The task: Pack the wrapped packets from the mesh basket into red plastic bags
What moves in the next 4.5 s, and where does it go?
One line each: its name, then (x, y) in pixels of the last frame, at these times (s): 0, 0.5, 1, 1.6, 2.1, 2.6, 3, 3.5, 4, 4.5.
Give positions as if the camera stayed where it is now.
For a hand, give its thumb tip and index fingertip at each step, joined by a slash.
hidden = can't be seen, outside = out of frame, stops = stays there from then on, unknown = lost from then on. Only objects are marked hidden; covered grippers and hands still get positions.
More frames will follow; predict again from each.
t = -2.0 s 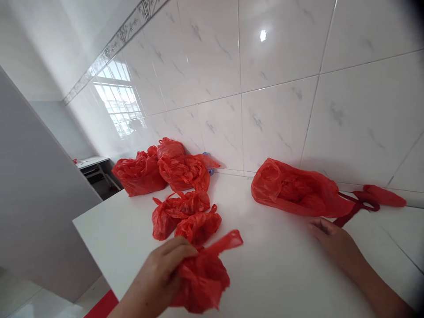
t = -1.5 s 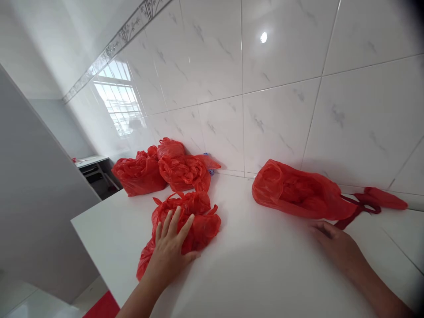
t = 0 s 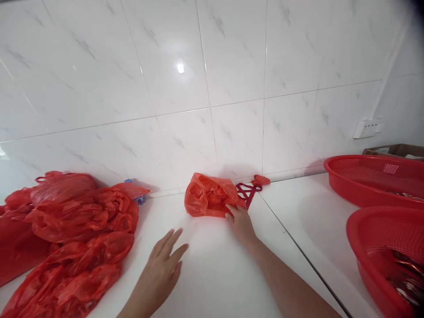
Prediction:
red plastic bag: hidden (236, 204) (261, 208) (226, 244) (213, 225) (223, 252) (217, 227) (223, 240) (212, 235) (212, 239)
left hand: (174, 259)/(188, 246) (221, 216)/(216, 206) (215, 213)/(212, 204) (213, 240)/(213, 236) (208, 240)/(204, 234) (217, 242)/(216, 238) (187, 232)/(185, 229) (213, 250)/(214, 224) (196, 238)/(197, 237) (181, 230)/(182, 229)
right hand: (228, 213)/(226, 203) (247, 199)/(246, 200) (267, 207)/(269, 210) (238, 226)/(239, 223) (224, 228)/(225, 231) unknown

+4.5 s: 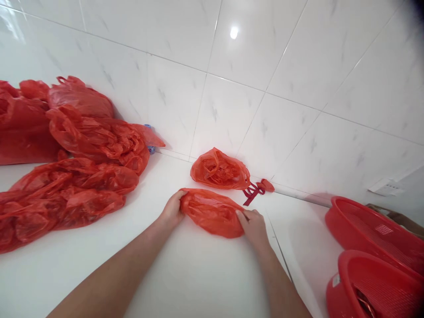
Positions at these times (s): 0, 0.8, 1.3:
left hand: (189, 194)/(189, 193) (194, 194)/(194, 193) (219, 220)/(223, 224)
right hand: (238, 212)/(243, 225) (217, 226)/(211, 214) (213, 239)/(209, 218)

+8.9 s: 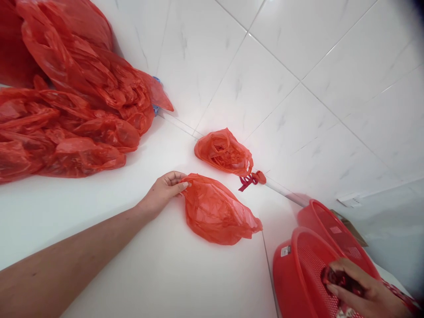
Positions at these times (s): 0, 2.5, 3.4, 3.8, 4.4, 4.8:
red plastic bag: (217, 211) (219, 209) (218, 210) (219, 211) (224, 215) (234, 205)
left hand: (190, 183)/(189, 181) (190, 185)/(189, 183) (190, 185)/(190, 183) (190, 185)/(189, 181) (221, 177)/(216, 163) (222, 160)/(217, 146)
right hand: (323, 276)/(323, 272) (307, 262)/(309, 248) (237, 234)/(248, 215) (243, 231)/(250, 220) (253, 227)/(254, 216) (272, 216)/(267, 207)

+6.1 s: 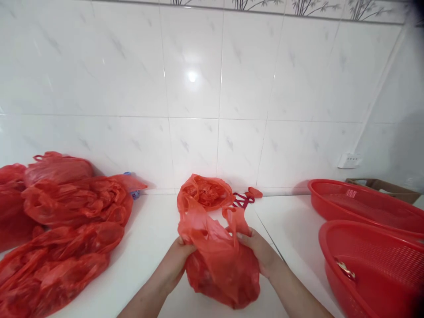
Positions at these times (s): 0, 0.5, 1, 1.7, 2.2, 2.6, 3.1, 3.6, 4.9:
red plastic bag: (221, 258) (215, 246) (217, 269) (216, 267) (214, 261) (216, 264) (214, 264) (215, 261) (212, 244)
left hand: (206, 241)/(206, 229) (196, 232)/(197, 230) (206, 245)/(209, 236) (198, 233)/(203, 233) (207, 229)/(208, 222) (204, 234)/(207, 225) (196, 227)/(192, 241) (206, 239)/(200, 247) (204, 242)/(197, 219)
right hand: (237, 232)/(230, 228) (239, 217)/(229, 221) (220, 232)/(224, 240) (225, 222)/(218, 241) (203, 222)/(206, 232) (208, 221)/(210, 230) (207, 235)/(205, 223) (219, 230)/(212, 226) (219, 233)/(214, 230)

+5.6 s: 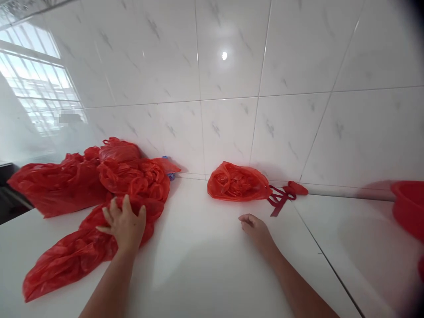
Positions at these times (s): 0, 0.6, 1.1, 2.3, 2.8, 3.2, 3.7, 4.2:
red plastic bag: (126, 223) (133, 236) stops
red plastic bag: hidden hidden hidden (246, 191) (247, 221) (258, 226) (251, 249) (256, 235)
left hand: (141, 205)/(127, 196) (220, 216)/(223, 201) (230, 192)/(222, 176) (228, 188)/(219, 177) (224, 187)/(216, 178) (217, 197)/(208, 186) (226, 235)/(236, 231) (223, 226)/(223, 231)
right hand: (243, 223)/(239, 221) (240, 202)/(240, 189) (235, 182)/(237, 170) (248, 183)/(244, 186) (264, 215)/(254, 215) (284, 224)/(271, 220) (280, 251)/(263, 229) (307, 237)/(303, 217)

